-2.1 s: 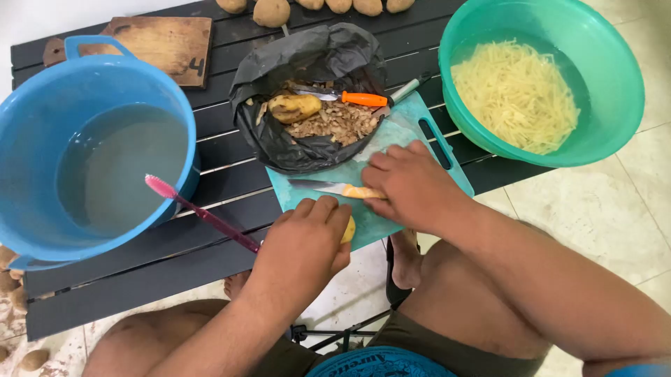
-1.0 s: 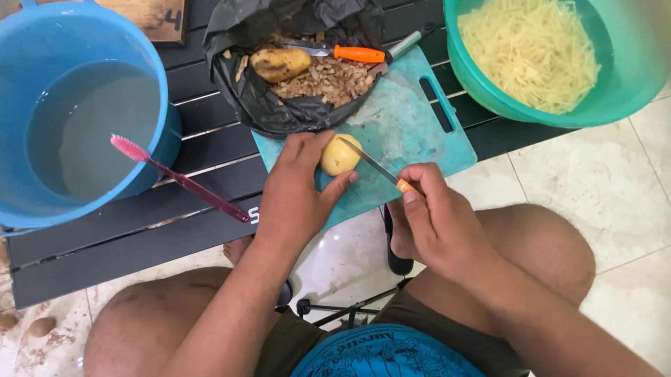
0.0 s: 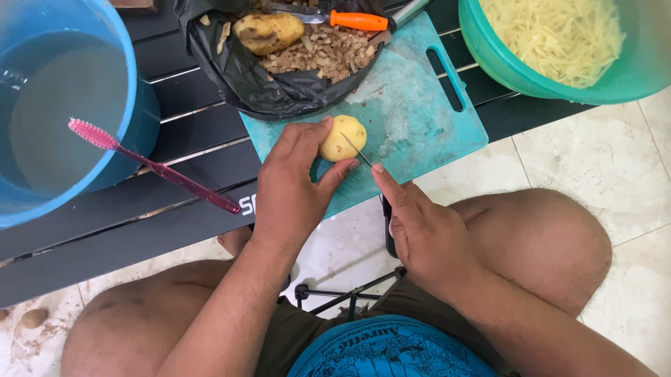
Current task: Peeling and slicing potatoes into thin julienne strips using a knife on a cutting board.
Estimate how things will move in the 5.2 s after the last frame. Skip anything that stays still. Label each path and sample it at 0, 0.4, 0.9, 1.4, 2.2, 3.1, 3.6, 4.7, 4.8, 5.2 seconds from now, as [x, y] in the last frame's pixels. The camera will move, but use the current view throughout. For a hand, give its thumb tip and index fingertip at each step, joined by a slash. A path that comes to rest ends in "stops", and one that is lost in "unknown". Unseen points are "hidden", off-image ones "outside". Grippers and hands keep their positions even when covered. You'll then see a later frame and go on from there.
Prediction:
paring knife with orange patterned handle: [364, 158] [356, 154] [359, 147] [348, 143] [340, 135] [342, 146] [351, 144] [350, 148] [350, 149] [342, 147]
left hand: [357, 163]/[332, 123] [357, 163]/[330, 122] [353, 163]/[332, 119] [346, 158]/[328, 114] [340, 158]/[318, 116] [340, 165]/[322, 122] [346, 166]/[330, 126] [342, 169]/[329, 128] [343, 170]/[328, 133] [340, 169]/[323, 140]
right hand: [399, 204]/[366, 161] [393, 203]/[362, 161] [390, 211]/[374, 156] [376, 207]/[361, 155] [368, 195]/[354, 144] [370, 204]/[348, 156] [383, 199]/[361, 154] [376, 198]/[360, 155] [376, 197]/[360, 157] [369, 196]/[354, 157]

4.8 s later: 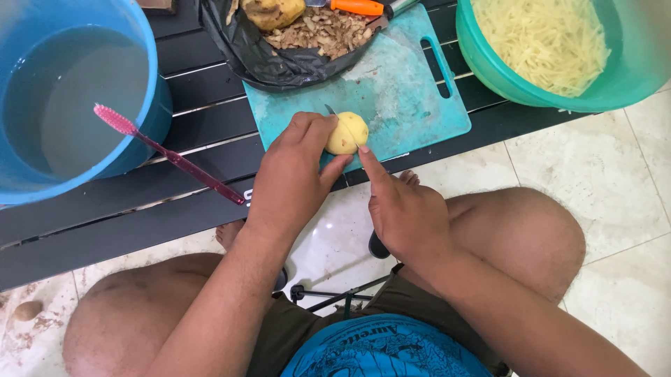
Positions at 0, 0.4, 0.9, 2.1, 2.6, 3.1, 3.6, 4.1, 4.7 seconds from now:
paring knife with orange patterned handle: [354, 141] [348, 139] [345, 138] [406, 92] [403, 97] [408, 98] [419, 96] [429, 97] [407, 120]
peeled potato: [347, 133] [346, 131] [345, 132] [351, 86] [351, 86] [351, 86] [351, 86] [357, 106] [361, 110]
peeled potato half: hidden hidden hidden [332, 135] [31, 112] [77, 130] [103, 145] stops
left hand: [347, 161]/[334, 124] [344, 160]/[329, 131] [342, 162]/[328, 132] [335, 164]/[328, 113] [56, 149]/[17, 79] [89, 158]/[87, 113] [275, 111]/[269, 63] [353, 130]/[354, 75] [349, 123]/[348, 107]
right hand: [378, 189]/[364, 149] [372, 188]/[359, 149] [366, 193]/[354, 152] [428, 132]/[409, 82] [424, 138]/[411, 97] [429, 138]/[418, 96] [437, 131]/[427, 91] [444, 129]/[429, 86] [431, 146]/[405, 109]

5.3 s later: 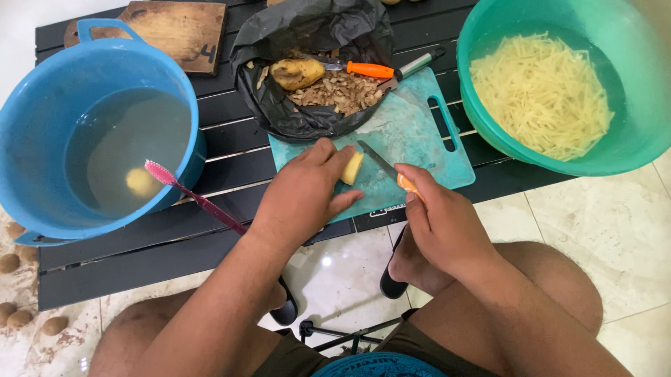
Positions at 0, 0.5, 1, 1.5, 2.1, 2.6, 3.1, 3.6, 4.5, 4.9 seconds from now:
paring knife with orange patterned handle: [392, 172] [379, 181] [358, 179] [355, 188] [350, 191] [341, 177] [343, 179] [342, 176] [346, 179] [340, 166]
peeled potato: [351, 168] [345, 169] [332, 173] stops
left hand: [351, 199]/[351, 154] [355, 187]/[344, 152] [344, 191]/[327, 160] stops
right hand: [412, 199]/[395, 171] [393, 208]/[378, 174] [390, 221]/[367, 181] [384, 247]/[368, 198] [379, 244]/[362, 198] [369, 232]/[351, 185] [372, 236]/[356, 187] [369, 235]/[354, 185] [374, 232]/[361, 188] [365, 218]/[356, 172]

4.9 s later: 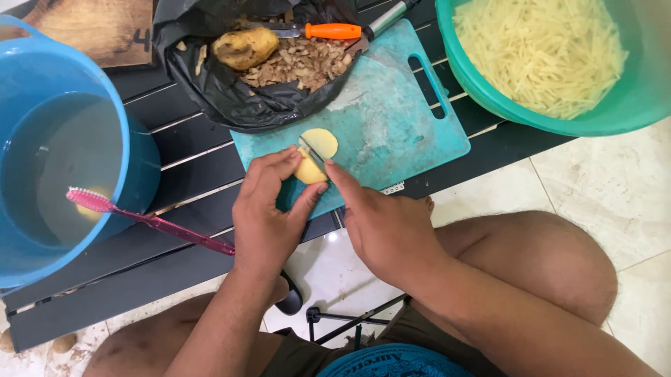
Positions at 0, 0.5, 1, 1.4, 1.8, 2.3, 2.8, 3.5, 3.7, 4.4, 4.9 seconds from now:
paring knife with orange patterned handle: [318, 159] [328, 173] [323, 174] [315, 164] [320, 166] [322, 173] [314, 170] [315, 173] [306, 169] [301, 165] [302, 171]
peeled potato: [310, 169] [309, 168] [308, 168] [308, 170] [311, 171] [308, 166] [302, 168] [298, 169] stops
left hand: [324, 189]/[300, 159] [317, 188]/[298, 153] [318, 188]/[300, 156] [318, 189]/[302, 158] [319, 190]/[303, 160] [316, 186]/[296, 160] [315, 188]/[289, 152] [310, 184]/[289, 158] stops
right hand: [354, 215]/[336, 164] [375, 236]/[349, 187] [370, 241]/[344, 193] [353, 227]/[332, 172] [361, 232]/[338, 180] [363, 236]/[341, 185] [356, 229]/[330, 184] [354, 226]/[336, 185] [347, 225]/[330, 181] [344, 216]/[317, 176] [338, 224]/[317, 182]

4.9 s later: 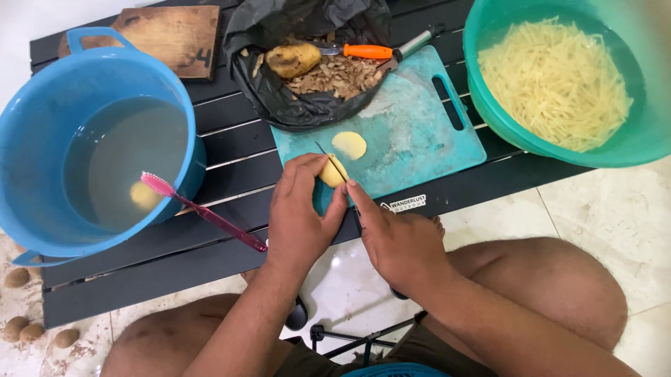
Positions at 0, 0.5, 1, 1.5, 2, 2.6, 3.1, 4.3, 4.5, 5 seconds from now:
paring knife with orange patterned handle: [339, 172] [336, 167] [340, 170] [349, 181] [369, 190] [361, 192] [356, 186] [350, 181] stops
right hand: [366, 220]/[351, 182] [369, 215]/[348, 178] [368, 223]/[352, 181] [381, 226]/[368, 187] [396, 231]/[382, 192] [392, 244]/[380, 200] [386, 244]/[372, 196] [374, 248]/[369, 194] [375, 234]/[359, 190] [377, 240]/[359, 194]

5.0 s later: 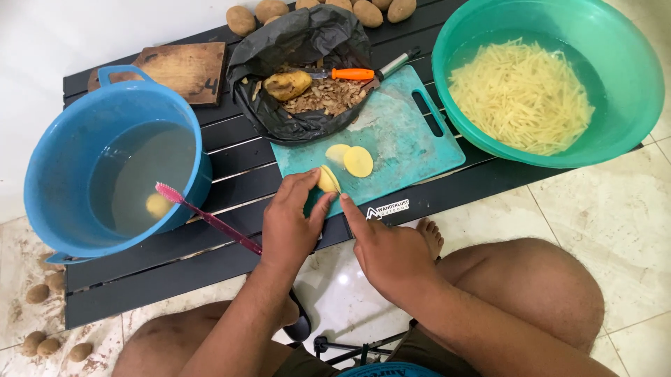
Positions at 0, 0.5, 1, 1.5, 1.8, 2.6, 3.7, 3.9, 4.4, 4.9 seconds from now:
right hand: [362, 240]/[344, 198] [357, 239]/[343, 198] [371, 243]/[356, 195] [367, 245]/[354, 201] [365, 242]/[351, 198] [360, 237]/[343, 198] [360, 231]/[345, 197] [367, 232]/[351, 192] [375, 243]/[360, 200] [371, 246]/[356, 203]

